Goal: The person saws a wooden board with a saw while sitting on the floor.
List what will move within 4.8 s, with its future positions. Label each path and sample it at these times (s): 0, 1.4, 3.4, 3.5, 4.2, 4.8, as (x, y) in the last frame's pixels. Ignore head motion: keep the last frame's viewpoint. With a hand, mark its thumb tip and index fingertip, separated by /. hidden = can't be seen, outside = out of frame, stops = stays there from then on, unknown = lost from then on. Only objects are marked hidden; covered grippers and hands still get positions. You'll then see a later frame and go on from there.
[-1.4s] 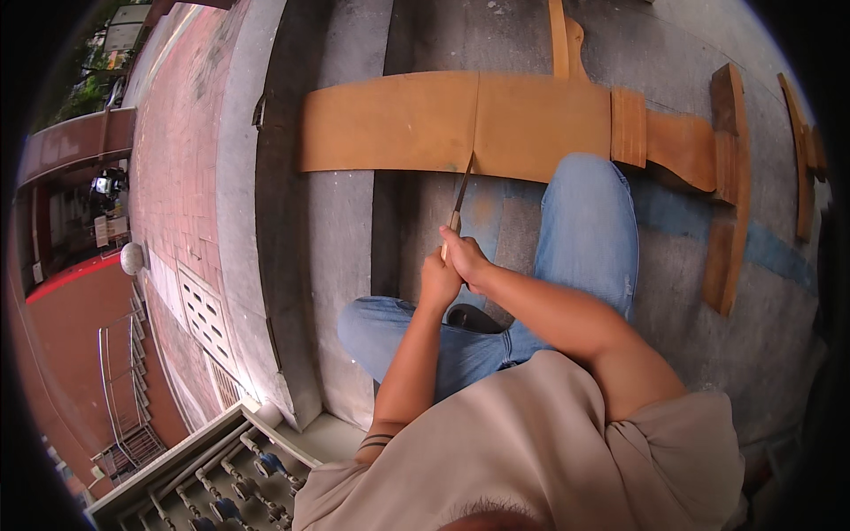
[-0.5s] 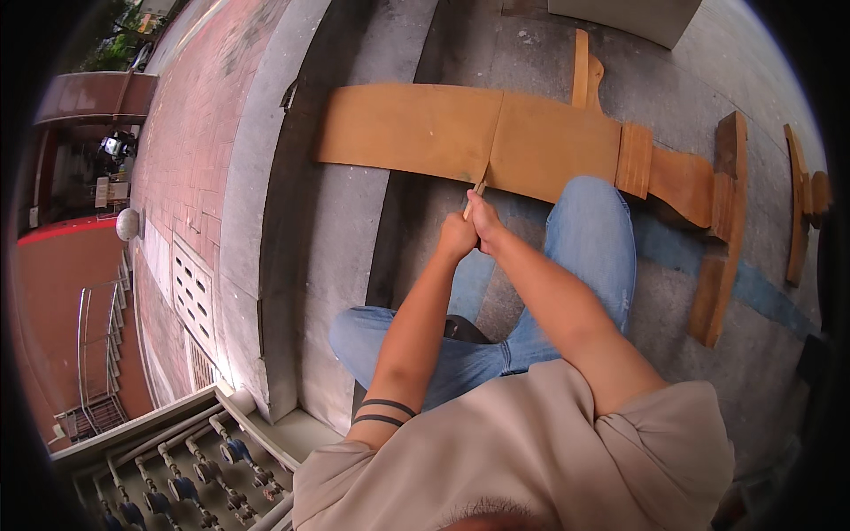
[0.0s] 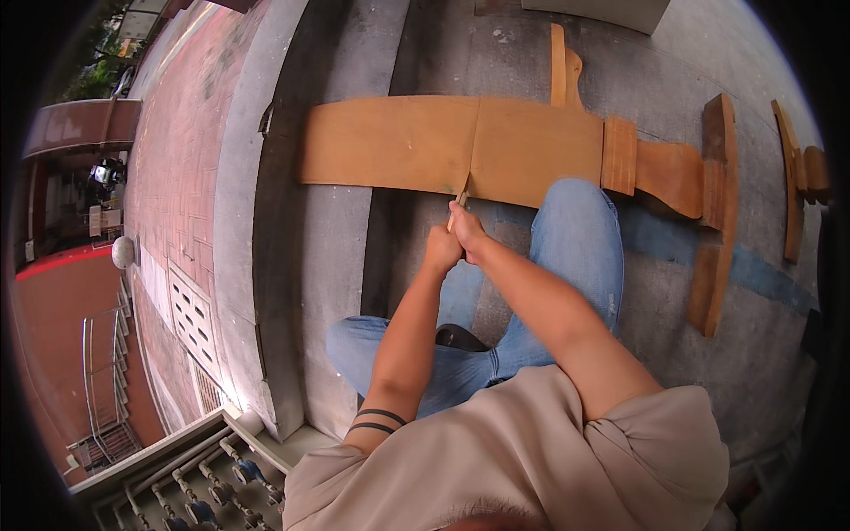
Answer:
hand saw with wooden handle: (461, 199) (461, 195) (462, 226) (458, 217) (466, 220) (467, 215)
left hand: (460, 224)/(460, 239) (461, 214)/(462, 234) (462, 252)/(464, 267) (462, 237)/(463, 254) (460, 245)/(461, 263) (473, 235)/(472, 252)
right hand: (451, 203)/(440, 229) (453, 197)/(443, 218) (455, 235)/(449, 252) (452, 221)/(444, 240) (454, 226)/(445, 244) (463, 217)/(453, 234)

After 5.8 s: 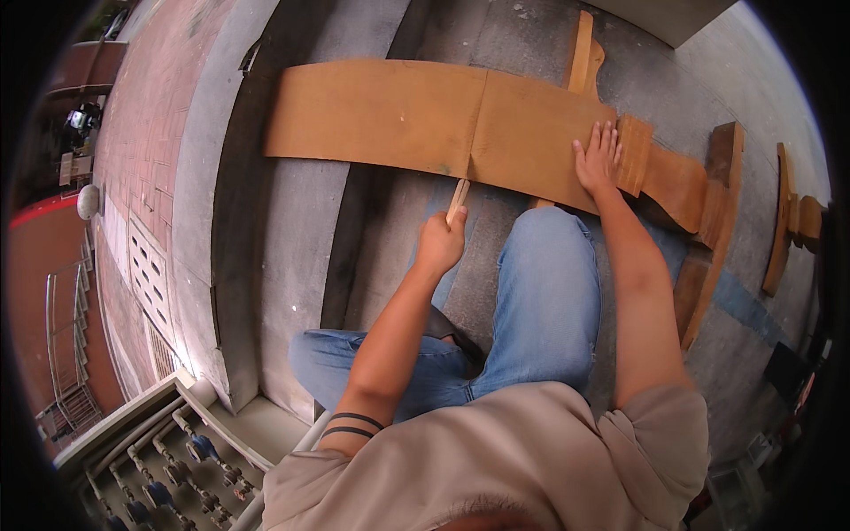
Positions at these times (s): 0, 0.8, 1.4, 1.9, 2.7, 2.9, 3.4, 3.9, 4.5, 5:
hand saw with wooden handle: (462, 190) (451, 194) (451, 194) (451, 194) (451, 194) (451, 194) (451, 194) (453, 183) (445, 193) (443, 191)
thin orange-brown wooden board: (445, 119) (437, 123) (424, 126) (445, 122) (449, 128) (452, 122) (443, 120) stops
left hand: (459, 206)/(447, 228) (400, 151)/(414, 159) (405, 157)/(410, 162) (399, 150)/(404, 157) (395, 159)/(398, 163) (396, 150)/(399, 155) (429, 203)/(421, 206) (449, 209)/(450, 229) (444, 225)/(442, 248) (441, 222)/(434, 243)
right hand: (571, 135)/(594, 116) (559, 104)/(583, 96) (571, 122)/(589, 101) (540, 215)/(555, 167) (610, 155)/(648, 158) (610, 157)/(645, 157) (528, 134)/(554, 109) (514, 118)/(538, 103) (540, 116)/(561, 100) (547, 122)/(572, 110)

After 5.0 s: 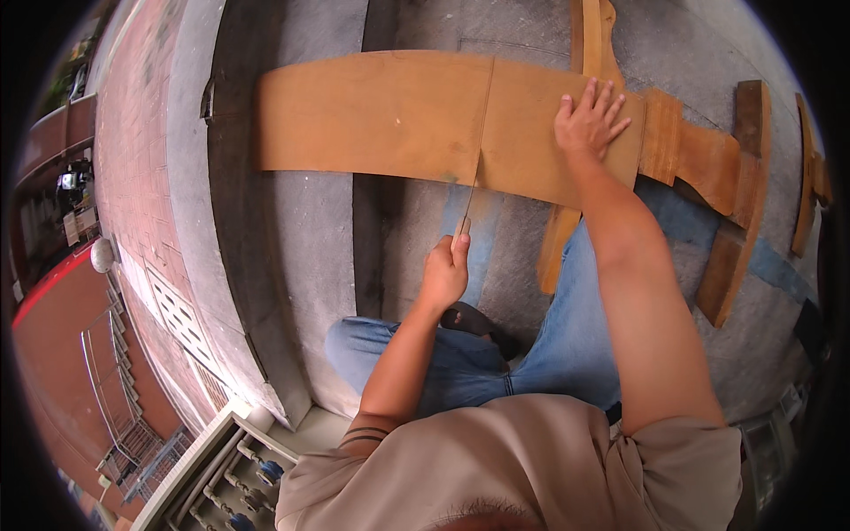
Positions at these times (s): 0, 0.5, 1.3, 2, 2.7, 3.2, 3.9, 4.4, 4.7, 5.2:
hand saw with wooden handle: (466, 215) (466, 232) (471, 235) (464, 242) (465, 181) (476, 211) (469, 196) (466, 221) (466, 203) (470, 227)
left hand: (467, 235)/(462, 253) (467, 240)/(465, 259) (462, 241)/(461, 266) (462, 247)/(458, 261) (461, 194)/(462, 217) (456, 220)/(456, 249) (465, 215)/(462, 240) (460, 239)/(459, 263) (461, 217)/(460, 242) (459, 242)/(458, 266)
right hand: (569, 97)/(596, 79) (577, 91)/(602, 76) (570, 137)/(599, 121) unknown

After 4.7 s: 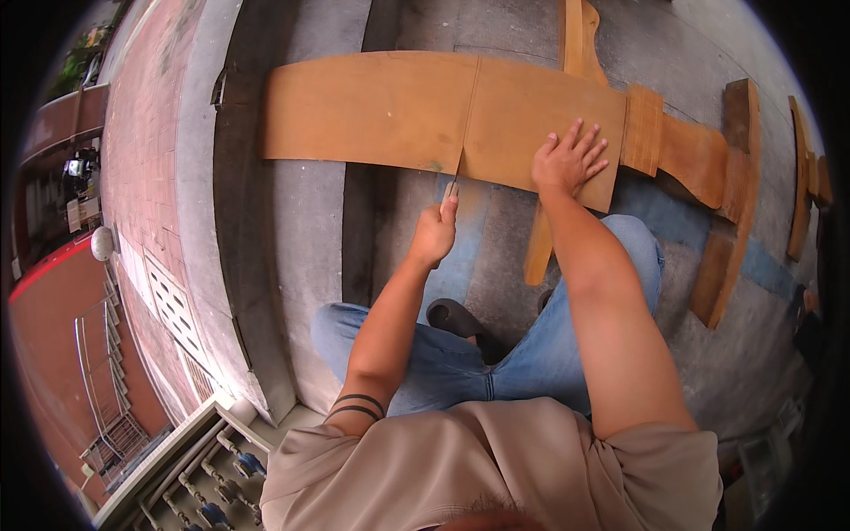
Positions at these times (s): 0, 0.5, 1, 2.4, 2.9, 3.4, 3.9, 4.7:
hand saw with wooden handle: (453, 186) (453, 209) (439, 232) (453, 202) (456, 197) (454, 202) (456, 198) (445, 223)
left hand: (452, 206)/(450, 232) (448, 229)/(447, 254) (435, 244)/(434, 270) (454, 220)/(450, 244) (455, 212)/(456, 242) (453, 223)/(455, 245) (454, 222)/(459, 242) (444, 251)/(444, 277)

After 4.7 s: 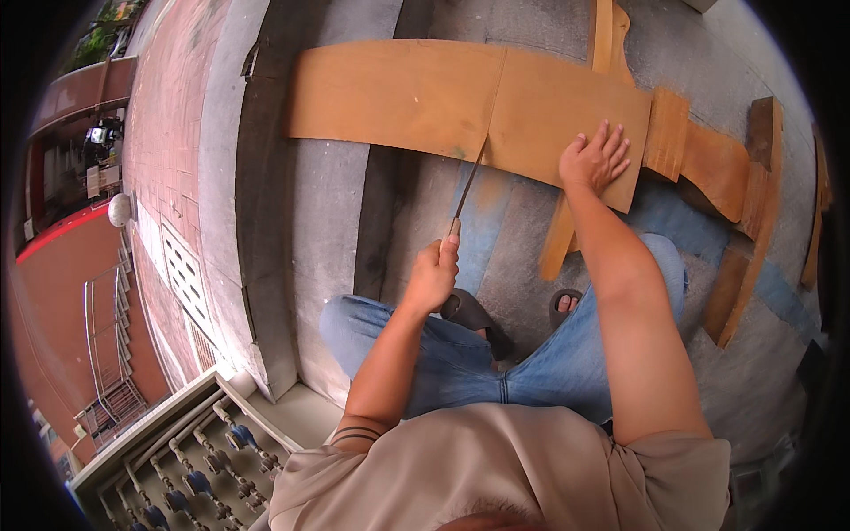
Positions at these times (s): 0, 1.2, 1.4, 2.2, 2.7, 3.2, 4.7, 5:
hand saw with wooden handle: (458, 212) (471, 179) (475, 189) (478, 182) (478, 165) (475, 210) (475, 194) (473, 191)
left hand: (456, 240)/(455, 267) (469, 205)/(470, 230) (473, 209)/(473, 232) (479, 201)/(478, 226) (473, 180)/(473, 207) (471, 232)/(471, 256) (439, 203)/(436, 188) (484, 207)/(474, 203)
right hand: (583, 136)/(608, 122) (591, 145)/(625, 135) (592, 148)/(626, 135) (595, 145)/(629, 134) (584, 147)/(621, 132) (544, 191)/(549, 130) (583, 90)/(598, 65) (578, 118)/(603, 96)

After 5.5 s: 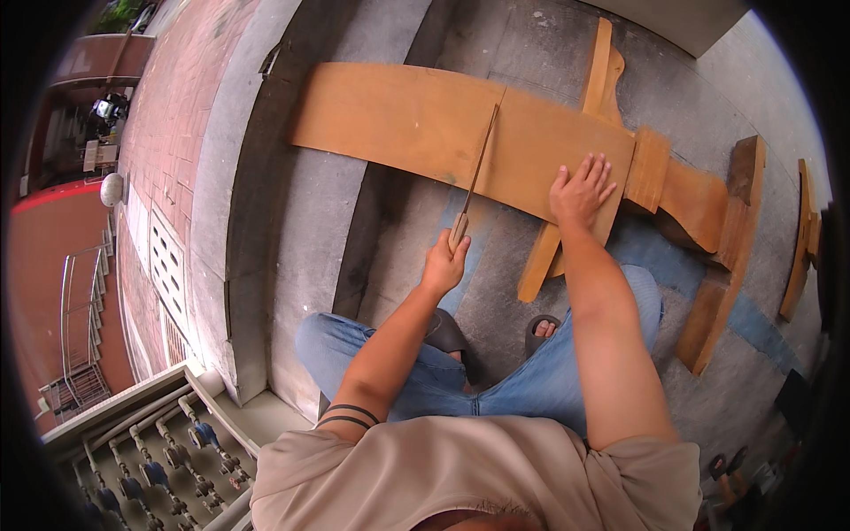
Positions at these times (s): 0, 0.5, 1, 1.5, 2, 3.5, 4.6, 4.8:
hand saw with wooden handle: (469, 196) (457, 199) (456, 207) (453, 219) (459, 216) (450, 242) (444, 248) (399, 208)
left hand: (465, 238)/(455, 240) (450, 246)/(441, 253) (444, 257)/(434, 266) (444, 269)/(431, 276) (453, 250)/(441, 257) (448, 273)/(439, 277) (430, 286)/(417, 293) (385, 260)/(371, 269)
right hand: (566, 169)/(593, 154) (567, 172)/(594, 157) (577, 178)/(602, 162) (586, 184)/(609, 168) (587, 186)/(609, 171) (593, 190)/(614, 174) (589, 185)/(610, 169) (590, 183)/(611, 167)

